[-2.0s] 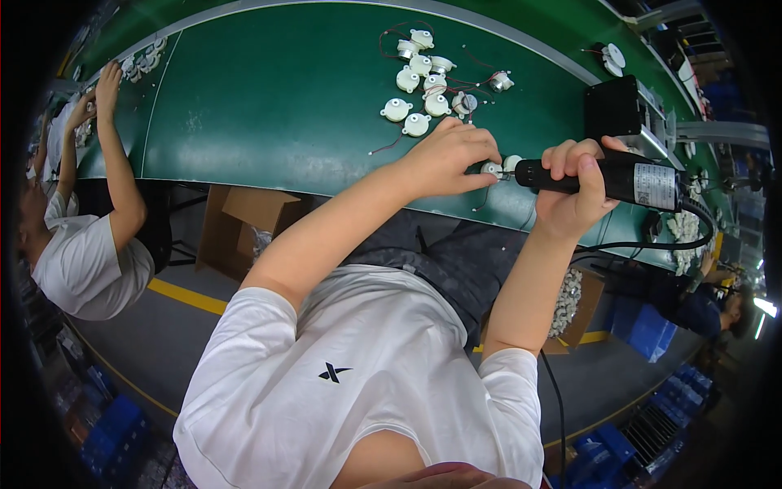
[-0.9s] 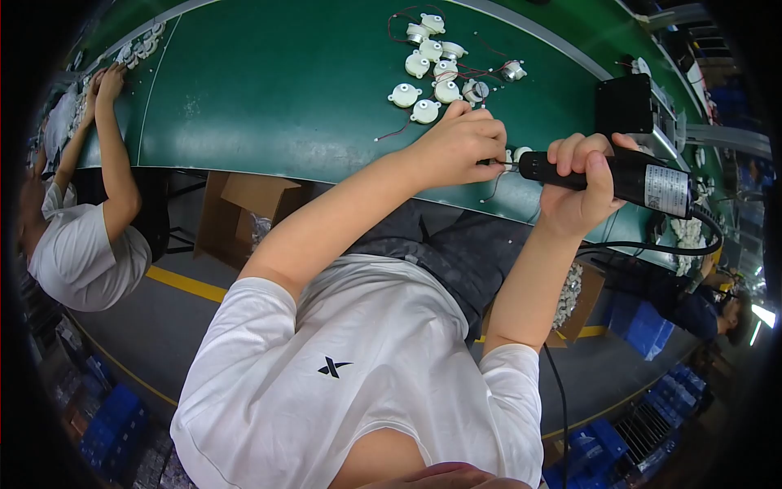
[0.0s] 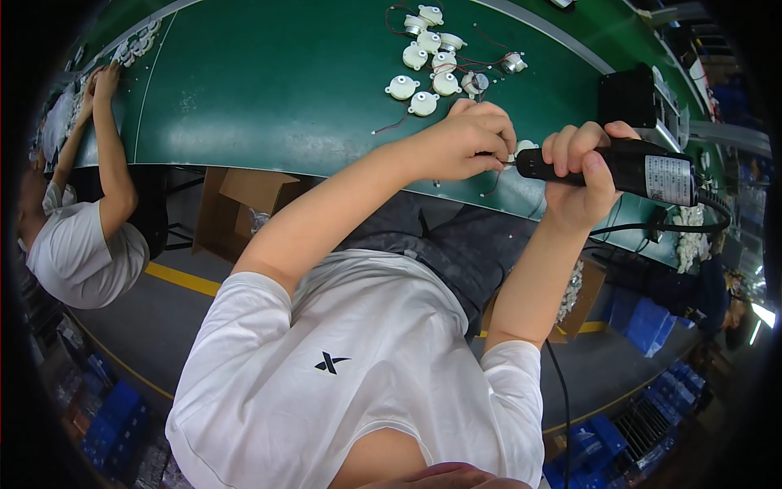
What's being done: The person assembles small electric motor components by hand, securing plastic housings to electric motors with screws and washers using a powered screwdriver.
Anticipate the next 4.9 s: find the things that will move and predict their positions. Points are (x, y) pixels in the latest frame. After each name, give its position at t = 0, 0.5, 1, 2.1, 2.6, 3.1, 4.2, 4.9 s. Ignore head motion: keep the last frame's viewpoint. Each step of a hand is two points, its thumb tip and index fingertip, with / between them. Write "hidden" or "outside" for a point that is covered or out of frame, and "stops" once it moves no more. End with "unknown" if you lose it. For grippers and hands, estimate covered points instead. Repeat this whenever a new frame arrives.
black electric screwdriver: (607, 170) (609, 164) (608, 161) (604, 155) (684, 221) (696, 190) (586, 139) (564, 126)
motor with white housing: (510, 155) (503, 157) (504, 158) (503, 161) (509, 160) (526, 165) hidden hidden
left hand: (495, 172)/(497, 167) (494, 175)/(513, 146) (494, 178)/(507, 152) (497, 178)/(504, 155) (490, 178)/(501, 161) (500, 172)/(513, 161) (457, 158)/(460, 132) (469, 166)/(472, 141)
right hand: (589, 158)/(614, 121) (592, 151)/(615, 116) (590, 146)/(611, 124) (591, 145)/(615, 114) (687, 198)/(700, 196) (694, 164)/(702, 168) (537, 121)/(566, 99) (517, 105)/(549, 91)

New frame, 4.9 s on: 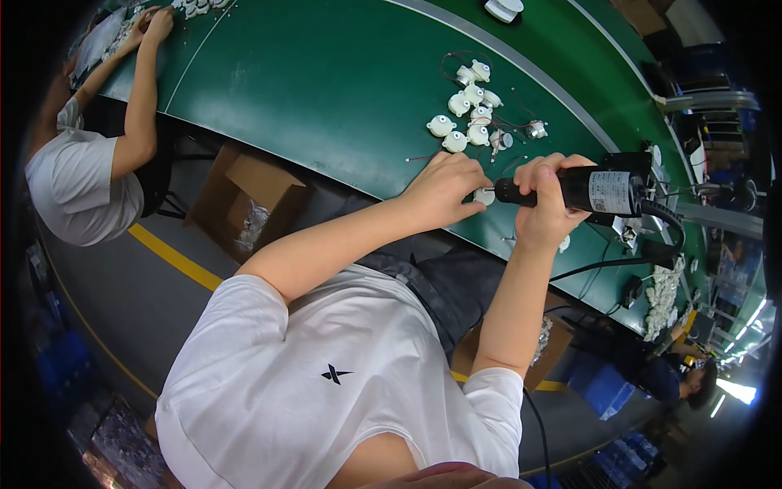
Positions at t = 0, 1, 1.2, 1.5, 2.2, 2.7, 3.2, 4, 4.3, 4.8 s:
black electric screwdriver: (571, 191) (676, 261) (670, 250) (661, 271) (634, 218) (625, 202) (621, 200) (677, 272) (671, 252) (647, 247)
motor with white housing: (484, 196) (534, 222) stops
motor with white housing: (536, 128) (536, 128) (536, 128) (539, 149) (543, 194) (544, 196) (545, 197) (549, 205) stops
left hand: (479, 210)/(486, 189) (518, 237)/(535, 212) (527, 203)/(543, 175) (530, 141)/(538, 125) (535, 207)/(544, 187) (534, 206)/(543, 189) (534, 208)/(540, 192) (537, 218)/(535, 204) (535, 215)/(543, 203) (513, 193)/(535, 169)
right hand: (537, 167)/(565, 160) (682, 245)/(688, 247) (673, 231)/(679, 237) (660, 252)/(668, 254) (628, 198)/(646, 190) (618, 179)/(634, 176) (611, 178)/(628, 176) (680, 253)/(691, 256) (672, 233)/(679, 240) (649, 230)/(665, 223)

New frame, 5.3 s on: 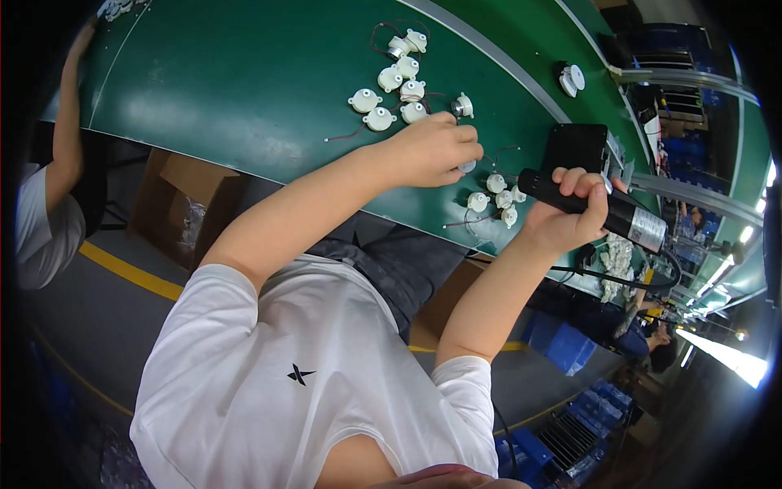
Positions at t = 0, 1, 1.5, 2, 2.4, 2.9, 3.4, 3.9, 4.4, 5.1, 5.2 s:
black electric screwdriver: (593, 207) (578, 234) (572, 235) (556, 219) (552, 214) (552, 211) (555, 209) (547, 212) (569, 236) (627, 230) (626, 229)
motor with white housing: (467, 164) (463, 191) (463, 185) (466, 188) (470, 187) (474, 190) (474, 191) (475, 191) (469, 190) (487, 179) (487, 179)
left hand: (456, 170)/(470, 158) (454, 203)/(463, 182) (455, 196)/(466, 178) (456, 202)/(466, 181) (459, 205)/(465, 184) (463, 202)/(463, 185) (463, 202)/(462, 185) (463, 202)/(461, 185) (461, 200)/(464, 184) (470, 167)/(481, 146) (469, 140)/(484, 117)
right hand: (599, 189)/(616, 178) (580, 218)/(603, 206) (575, 220)/(598, 208) (550, 196)/(567, 195) (541, 190)/(564, 189) (546, 190)/(571, 175) (598, 251)/(571, 165) (550, 212)/(555, 181) (587, 255)/(593, 207) (637, 220)/(638, 215) (634, 216)/(635, 213)

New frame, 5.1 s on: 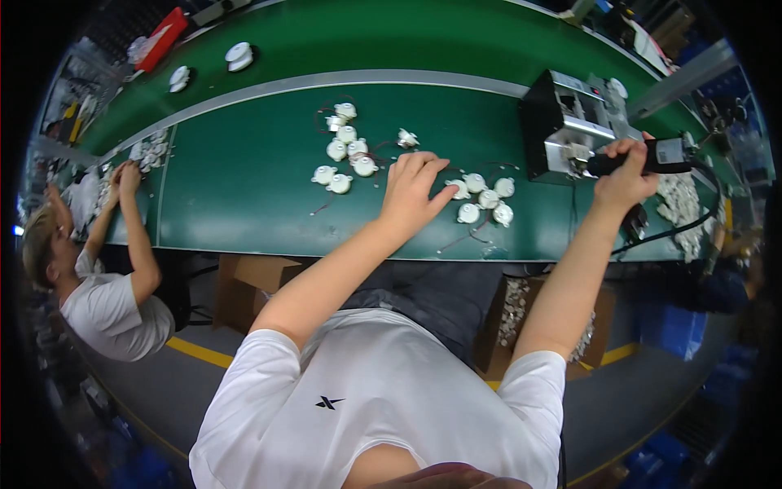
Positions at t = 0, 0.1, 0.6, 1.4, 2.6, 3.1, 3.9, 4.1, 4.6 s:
black electric screwdriver: (638, 159) (637, 158) (588, 184) (484, 113) (640, 155) (630, 146) (515, 244) (493, 239) (472, 225)
motor with white housing: (407, 139) (410, 144) (425, 168) (434, 170) stops
motor with white housing: (340, 183) (340, 183) (340, 183) (340, 183) (340, 183) (340, 181) (426, 228) (422, 239) (424, 239)
left hand: (446, 187)/(443, 163) (432, 164)/(426, 138) (426, 183)/(418, 170) (437, 182)/(432, 165) (431, 187)/(430, 163) (349, 193)/(343, 175) (425, 241)/(448, 215) (419, 253)/(447, 223) (416, 252)/(444, 223)
right hand: (638, 139)/(642, 134) (635, 138)/(638, 135) (579, 176)/(580, 143) (460, 99)/(472, 93) (644, 126)/(643, 132) (634, 123)/(632, 129) (536, 248)/(537, 193) (509, 246)/(522, 192) (494, 232)/(496, 185)

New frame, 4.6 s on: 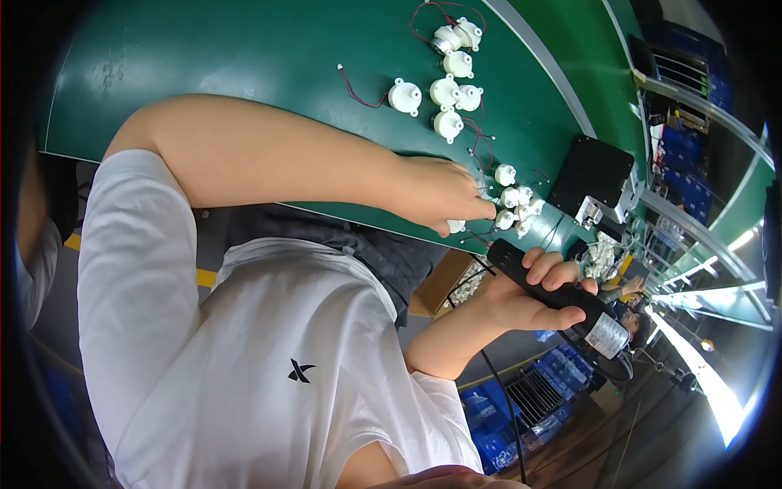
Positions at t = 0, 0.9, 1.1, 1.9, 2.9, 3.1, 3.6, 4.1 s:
black electric screwdriver: (557, 292) (554, 274) (571, 286) (628, 259) (584, 219) (577, 216) (572, 212) (586, 235)
motor with white housing: (448, 123) (448, 123) (448, 123) (448, 123) (448, 173) stops
left hand: (438, 230)/(480, 216) (441, 231)/(478, 215) (443, 236)/(465, 223) (462, 206)/(469, 201) (438, 176)/(440, 153) stops
right hand: (582, 325)/(592, 281) (578, 301)/(581, 260) (597, 320)/(607, 276) (646, 259)/(640, 256) (626, 245)/(617, 202) (621, 243)/(612, 200) (613, 241)/(605, 196) (627, 282)/(634, 219)

